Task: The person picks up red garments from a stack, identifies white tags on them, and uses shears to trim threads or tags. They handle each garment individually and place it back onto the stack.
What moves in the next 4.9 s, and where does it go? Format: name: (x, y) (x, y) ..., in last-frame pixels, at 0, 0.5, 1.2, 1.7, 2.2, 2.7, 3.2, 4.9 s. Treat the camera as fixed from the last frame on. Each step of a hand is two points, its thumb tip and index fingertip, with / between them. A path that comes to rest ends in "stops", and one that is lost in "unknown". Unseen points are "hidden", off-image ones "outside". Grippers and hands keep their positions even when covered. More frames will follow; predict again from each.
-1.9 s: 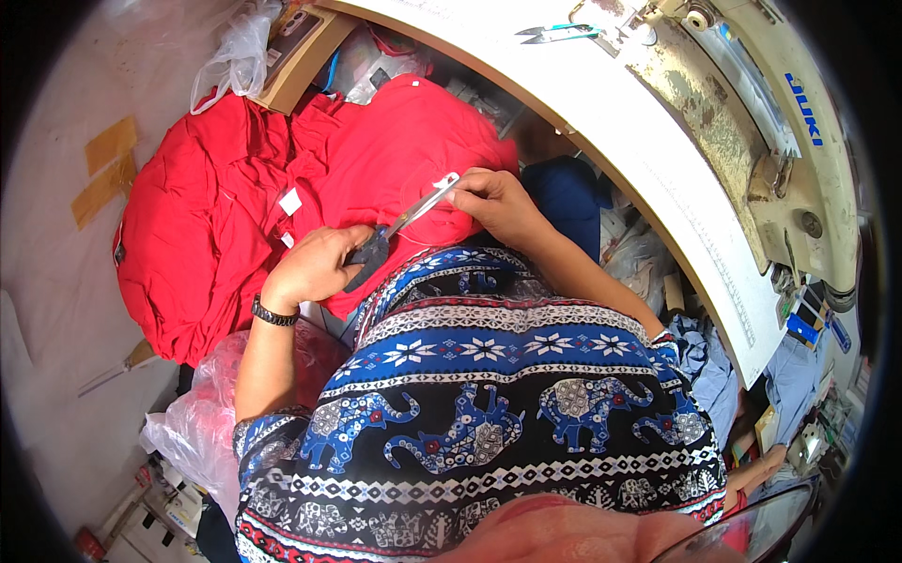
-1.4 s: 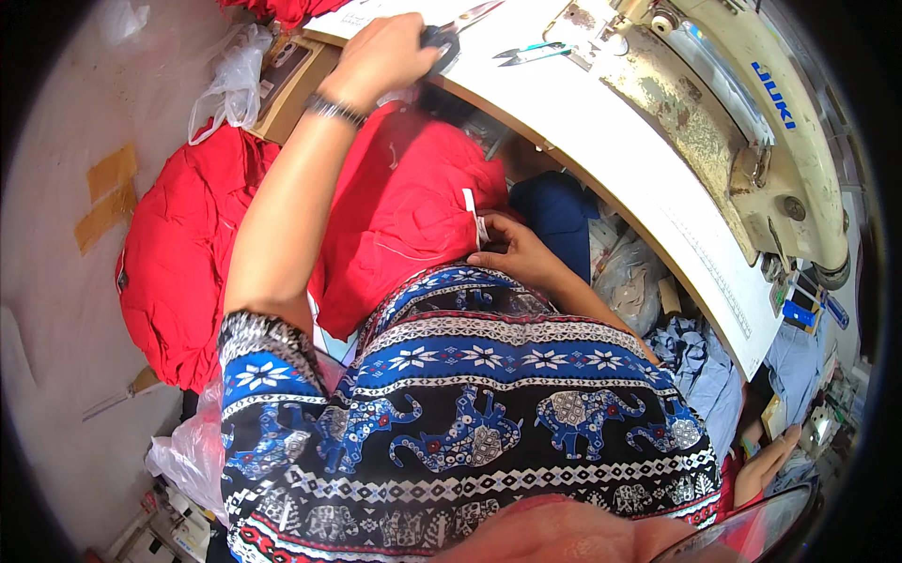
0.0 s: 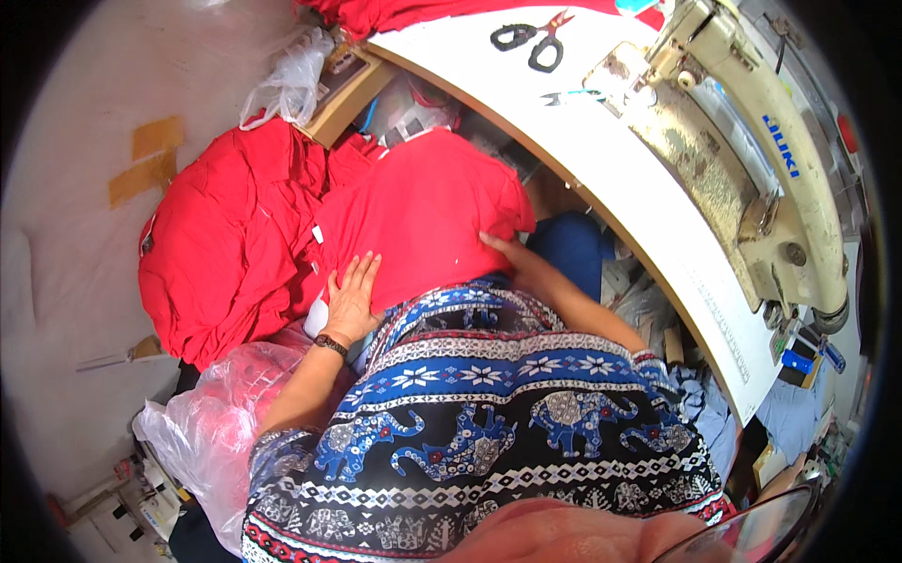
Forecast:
red shirt with white neck tape: (420, 218) (439, 186) hidden hidden outside outside hidden hidden
left hand: (382, 312)/(376, 257) (390, 266)/(367, 233) unknown
right hand: (481, 236)/(482, 235) (496, 193)/(481, 186) unknown

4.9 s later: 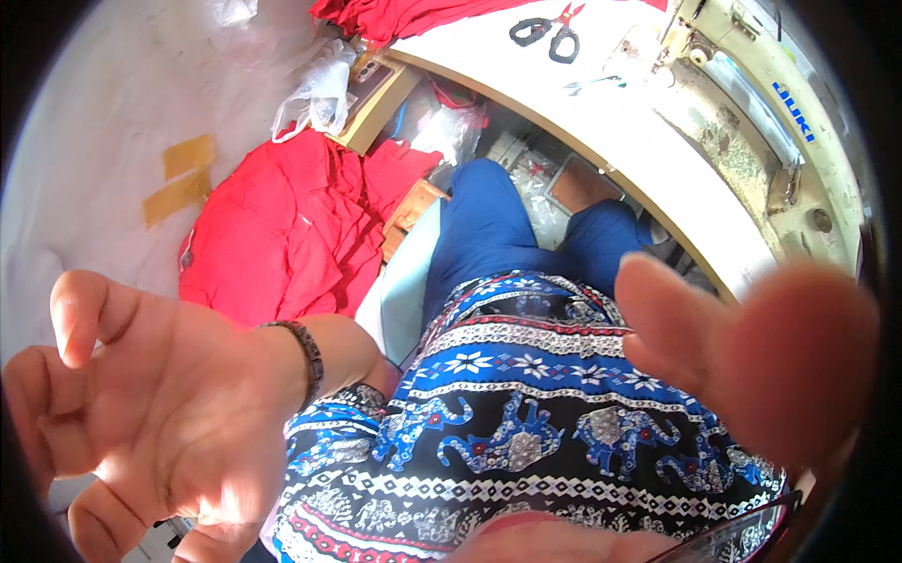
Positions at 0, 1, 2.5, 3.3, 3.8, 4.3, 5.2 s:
red shirt with white neck tape: (275, 232) (275, 232) (275, 232) (275, 232) (275, 232) (119, 271) (444, 246)
right hand: (735, 401)/(745, 364) (728, 390)/(725, 350) (616, 368)/(589, 274) (617, 263)/(591, 172) (647, 85)/(637, 29) (510, 222)/(501, 215) (586, 240)/(580, 236)

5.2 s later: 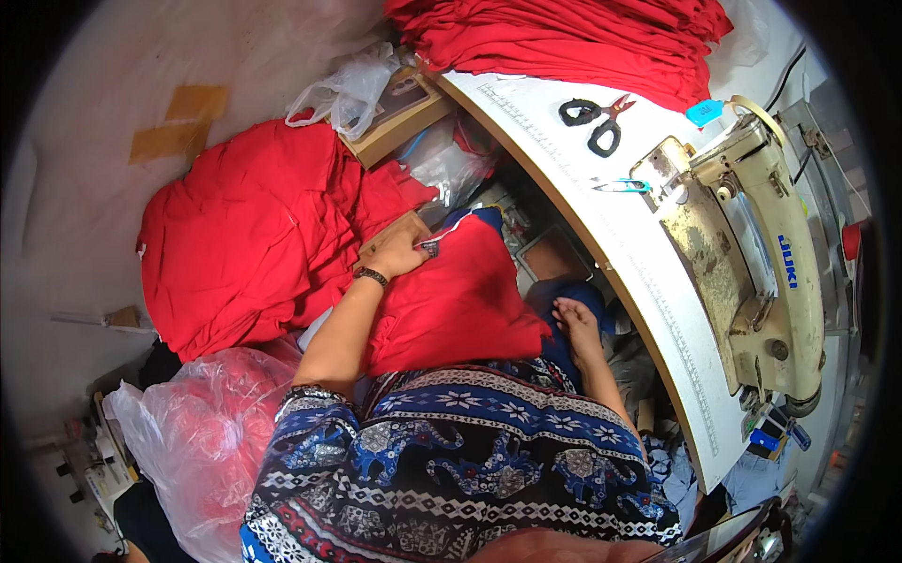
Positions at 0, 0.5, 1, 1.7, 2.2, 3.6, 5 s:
red shirt with white neck tape: (448, 298) (447, 317) (458, 266) (489, 265) (488, 274) (493, 268) (528, 272)
left hand: (427, 244)/(424, 235) (448, 281)/(432, 273) (446, 313)/(434, 296) (457, 318)/(464, 301) (508, 287)/(513, 281) (483, 306)/(482, 295) (495, 288)/(477, 288)
right hand: (562, 308)/(557, 302) (472, 276)/(464, 261) (529, 273)/(517, 256) (513, 282)/(516, 275) (515, 293)/(524, 273) (504, 302)/(499, 286) (539, 318)/(558, 276)

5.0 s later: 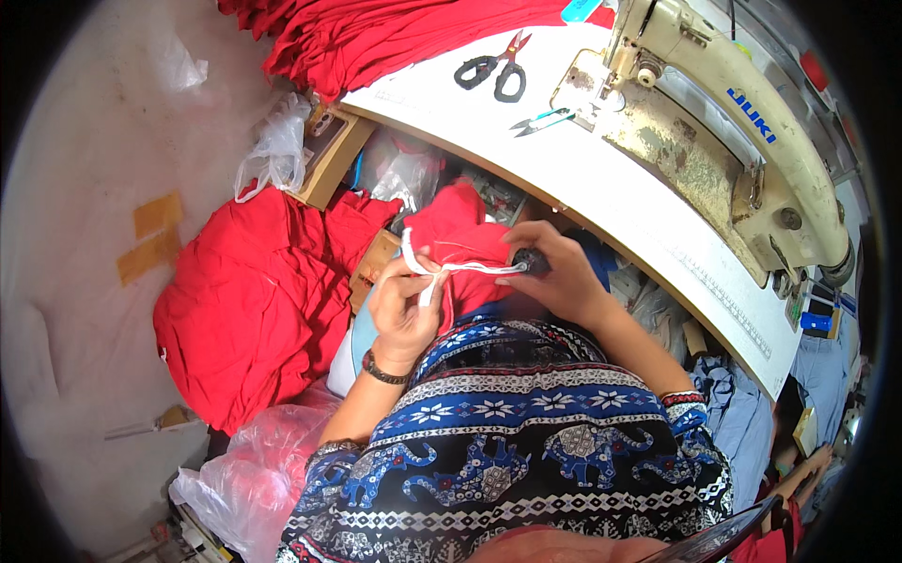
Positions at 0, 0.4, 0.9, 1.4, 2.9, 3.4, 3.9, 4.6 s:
red shirt with white neck tape: (454, 251) (443, 255) (439, 253) (436, 254) (440, 258) stops
left hand: (447, 276)/(426, 283) (468, 285)/(451, 286) (466, 283)/(456, 284) (469, 295)/(464, 294) (487, 266)/(478, 268) (486, 261)/(480, 260) (480, 255)/(472, 254) (477, 259)/(462, 248)
right hand: (503, 287)/(504, 239) (480, 291)/(476, 275) (485, 280)/(483, 270) (488, 281)/(479, 264) (497, 276)/(493, 266) (501, 269)/(494, 264) (502, 266)/(498, 265) (504, 273)/(496, 259)

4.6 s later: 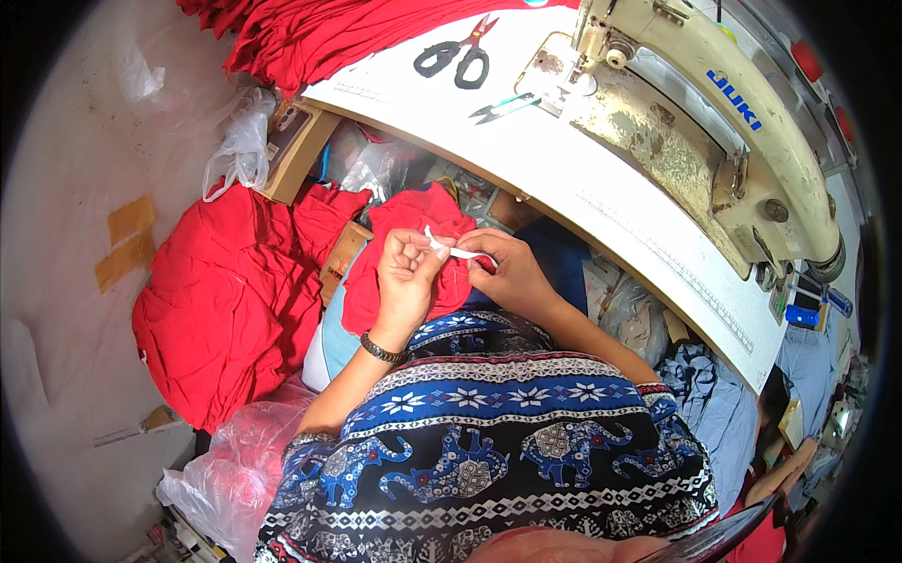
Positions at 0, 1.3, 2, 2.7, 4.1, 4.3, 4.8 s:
black-handled shears: (458, 55) (460, 61) (402, 301) (416, 304) (436, 80) stops
red shirt with white neck tape: (409, 251) (424, 257) (413, 248) (413, 252) (337, 241) (160, 239) (311, 334)
left hand: (442, 251)/(426, 240) (442, 84)/(430, 68) (379, 347)/(380, 319) (394, 339)/(398, 317) (213, 241)/(217, 207) (66, 247)/(58, 211) (236, 407)/(234, 387)
right hand: (471, 265)/(462, 250) (482, 239)/(470, 241) (470, 249)/(462, 248) (463, 266)/(456, 271) (469, 149)/(473, 108) (434, 24)/outside (577, 244)/(548, 220)

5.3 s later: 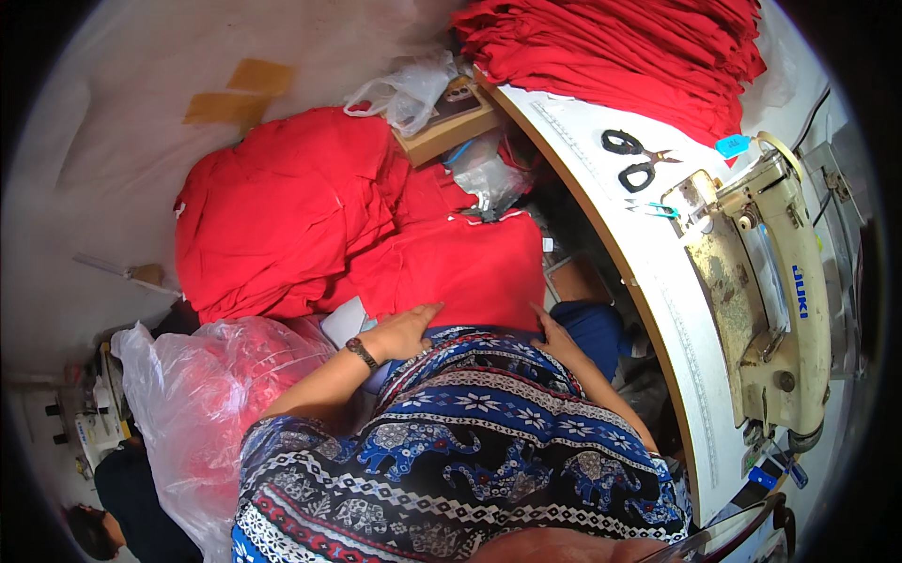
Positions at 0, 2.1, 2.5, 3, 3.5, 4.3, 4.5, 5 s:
red shirt with white side tag: (282, 211) (282, 211) (282, 211) (282, 211) (261, 222) (385, 256) (459, 285) (513, 295)
left hand: (427, 340)/(441, 302) (333, 191)/(309, 158) (345, 213)/(321, 193) (320, 203)/(317, 197) (340, 201)/(328, 192) (544, 323)/(548, 317) (456, 240)/(449, 222) (408, 236)/(405, 238)

